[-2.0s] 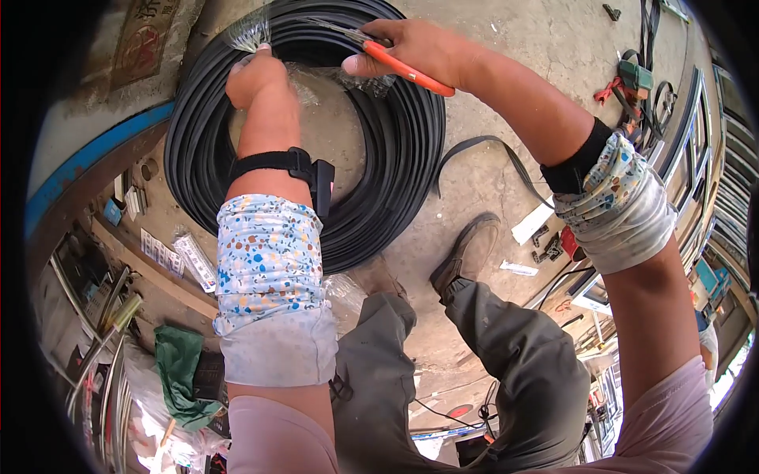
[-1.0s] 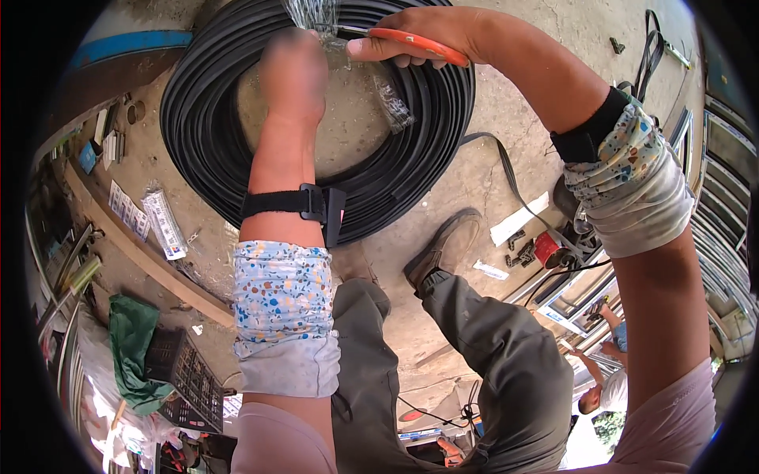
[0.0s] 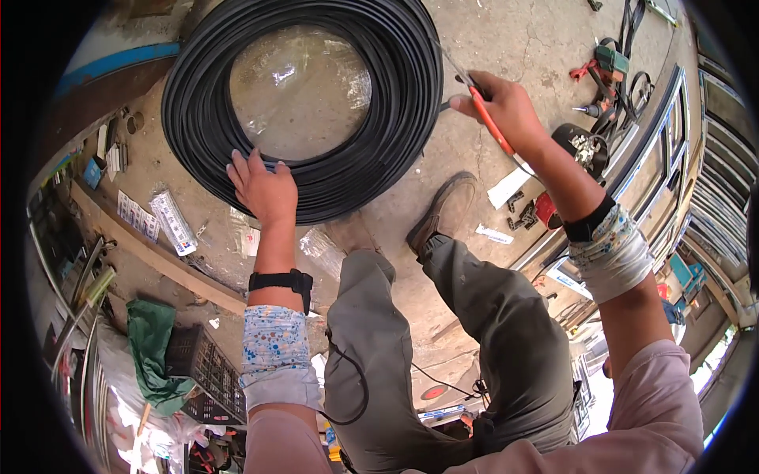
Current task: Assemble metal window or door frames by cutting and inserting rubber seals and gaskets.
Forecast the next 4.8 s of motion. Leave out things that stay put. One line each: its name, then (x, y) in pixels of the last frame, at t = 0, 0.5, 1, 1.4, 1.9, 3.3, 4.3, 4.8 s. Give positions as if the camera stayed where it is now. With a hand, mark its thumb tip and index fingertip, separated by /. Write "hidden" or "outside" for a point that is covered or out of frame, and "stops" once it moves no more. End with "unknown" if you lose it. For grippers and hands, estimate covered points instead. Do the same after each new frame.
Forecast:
orange-handled scissors: (479, 102) (472, 195) (486, 225) (481, 243) (489, 242) (485, 259) outside outside
left hand: (275, 164)/(253, 150) (389, 159)/(376, 137) (377, 155)/(359, 142) (373, 156)/(360, 147) (370, 158)/(361, 150) (363, 157)/(350, 150) outside unknown
right hand: (454, 102)/(466, 83) (457, 200)/(468, 176) (475, 231)/(486, 205) (472, 249)/(480, 223) (480, 247)/(491, 222) (478, 259)/(485, 237) outside/(576, 472) outside/(657, 473)

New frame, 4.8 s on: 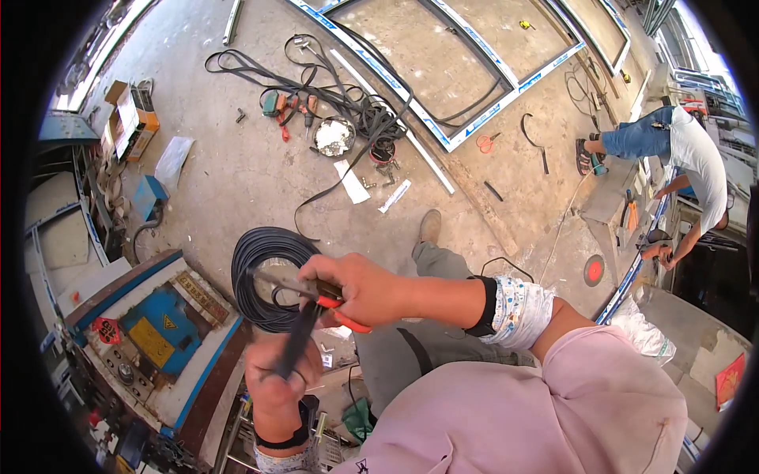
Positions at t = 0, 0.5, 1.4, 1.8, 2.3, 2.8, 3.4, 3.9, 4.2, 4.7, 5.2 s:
orange-handled scissors: (320, 300) (581, 24) outside outside (497, 6) outside outside (333, 8) (335, 12) (333, 23) (330, 20)
black rubber seal strip: (299, 335) (503, 92) (505, 21) (520, 56) (478, 44) (489, 9) (432, 46) (434, 42) (390, 56) (384, 67) (378, 66)
left hand: (305, 381)/(299, 368) (435, 220)/(426, 220) (524, 210)/(525, 221) (602, 150)/(606, 153) (510, 85)/(511, 94) (576, 33)/(575, 43) (419, 94)/(410, 90) (447, 81)/(444, 84) (451, 130)/(456, 131) (462, 153)/(459, 156) (463, 160)/(462, 161)
right hand: (322, 319)/(301, 283) (560, 4)/(550, 12) outside outside (494, 5)/(489, 1) outside outside (330, 16)/(331, 14) (332, 20)/(332, 19) (328, 29)/(329, 30) (325, 27)/(325, 28)

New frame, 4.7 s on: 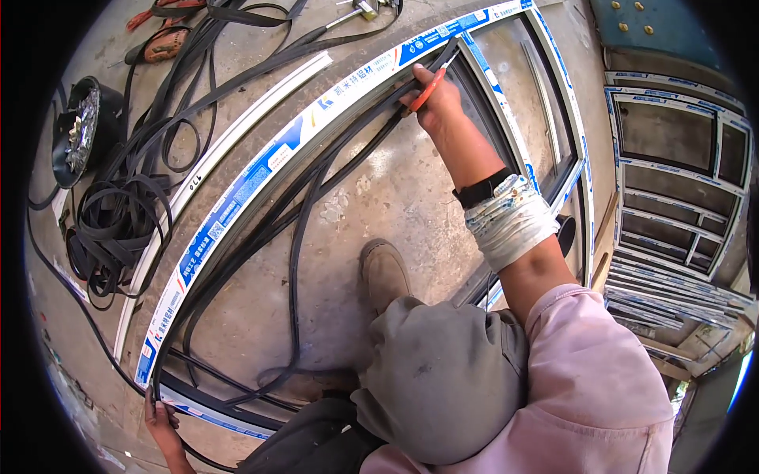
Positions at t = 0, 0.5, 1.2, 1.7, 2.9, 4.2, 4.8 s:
orange-handled scissors: (434, 81) (444, 75) (433, 72) (444, 57) (497, 46) (486, 37) (488, 26)
black rubber seal strip: (279, 219) (283, 202) (265, 197) (268, 198) (243, 234) (232, 250) (219, 278)
left hand: (158, 401)/(157, 390) (152, 401)/(155, 394) (138, 407)/(146, 407) (141, 402)/(149, 401) (151, 383)/(151, 382) (154, 387)/(152, 390) (154, 393)/(158, 394)
right hand: (416, 68)/(414, 72) (422, 62)/(422, 65) (423, 54)/(426, 64) (432, 41)/(439, 47) (465, 30)/(462, 32) (467, 28)/(464, 28) (463, 11)/(476, 22)

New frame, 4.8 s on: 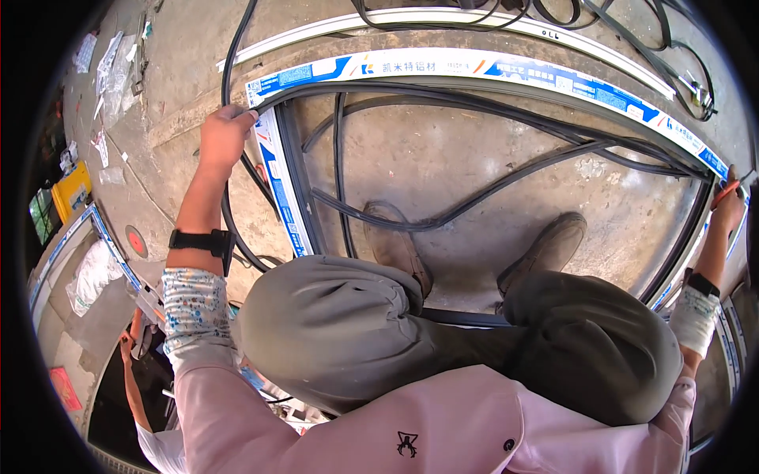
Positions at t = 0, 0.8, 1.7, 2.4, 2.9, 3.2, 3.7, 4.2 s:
orange-handled scissors: (729, 190) (364, 182) (362, 203) (626, 182) (698, 185) (699, 175) (699, 168) (685, 165)
black rubber seal strip: (486, 103) (342, 86) (292, 212) (537, 68) (579, 137) (597, 114) (590, 111) (473, 127)
left hand: (252, 113)/(250, 119) (280, 135)/(286, 140) (298, 162)/(301, 167) (293, 166)/(287, 154) (263, 152)/(237, 150) (265, 136)/(242, 136) (279, 105)/(253, 102) (268, 155)/(255, 154)
right hand: (729, 166)/(726, 177) (317, 203)/(362, 158) (339, 226)/(363, 203) unknown

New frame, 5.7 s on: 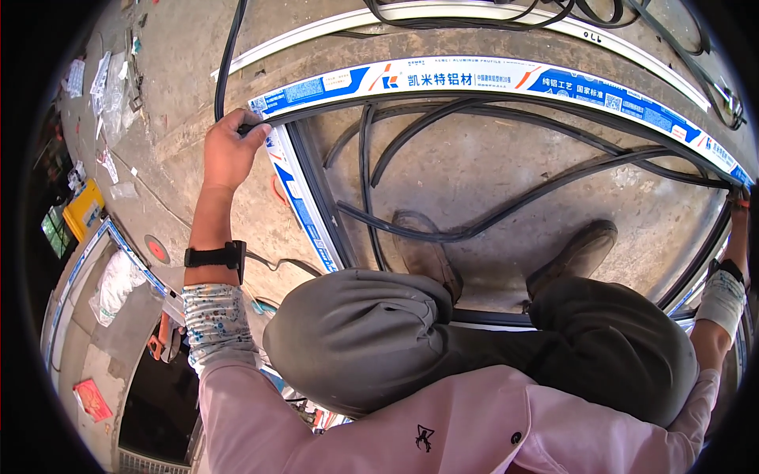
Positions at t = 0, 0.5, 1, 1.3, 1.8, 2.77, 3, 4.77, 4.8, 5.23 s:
orange-handled scissors: (741, 200) (742, 196) hidden (420, 216) (330, 194) (336, 116) (328, 28) (301, 207) (308, 191) (326, 102)
black rubber seal strip: (498, 97) (499, 95) (492, 112) (343, 93) (323, 100) (180, 212) (148, 78) (363, 340) (363, 333) (364, 253)
left hand: (264, 127)/(256, 123) (263, 125)/(258, 122) (253, 127)/(247, 129) (257, 138)/(256, 141) (263, 151)/(269, 149) (102, 232)/(129, 173) (55, 270)/(76, 126) (329, 392)/(329, 387) (337, 387)/(336, 382) (387, 338)/(384, 334)
right hand: (742, 178)/(741, 176) (742, 177)/(743, 177) (740, 161)/(740, 142) (389, 248)/(421, 181) (280, 227)/(334, 177) (298, 141)/(276, 57) (242, 94)/outside (292, 228)/(304, 217) (298, 211)/(310, 201) (302, 121)/(309, 114)

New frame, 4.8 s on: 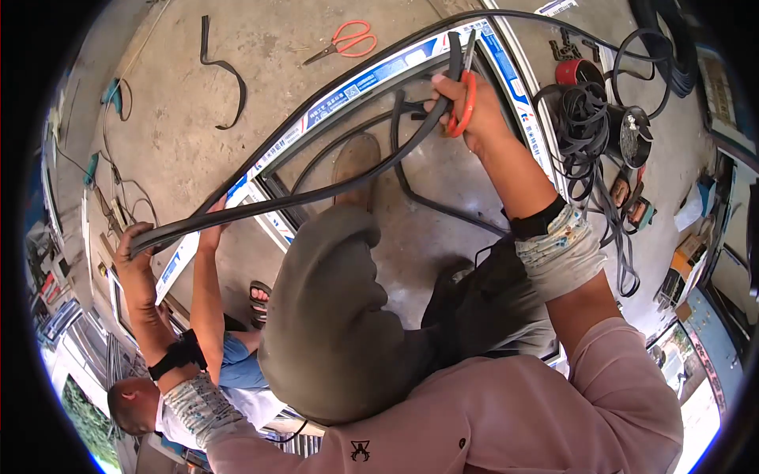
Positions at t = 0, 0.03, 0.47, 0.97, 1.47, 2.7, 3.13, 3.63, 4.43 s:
orange-handled scissors: (466, 85) (471, 87) (492, 75) (471, 82) (454, 65) (469, 58) (467, 57) (466, 57) (492, 114)
black rubber seal strip: (320, 193) (326, 187) (374, 136) (365, 125) (350, 110) (327, 129) (330, 124) (332, 123) (351, 108)
left hand: (147, 235)/(148, 229) (163, 235)/(162, 229) (262, 222)/(254, 216) (239, 210)/(240, 200) (229, 211)/(227, 212) (252, 194)/(242, 199) (253, 189)/(247, 192) (253, 188)/(247, 191) (261, 151)/(262, 162)
right hand: (434, 76)/(438, 82) (442, 77)/(445, 83) (470, 56)/(470, 58) (452, 70)/(460, 74) (442, 50)/(447, 56) (446, 45)/(452, 44) (445, 45)/(452, 45) (444, 45)/(453, 45) (461, 112)/(510, 74)

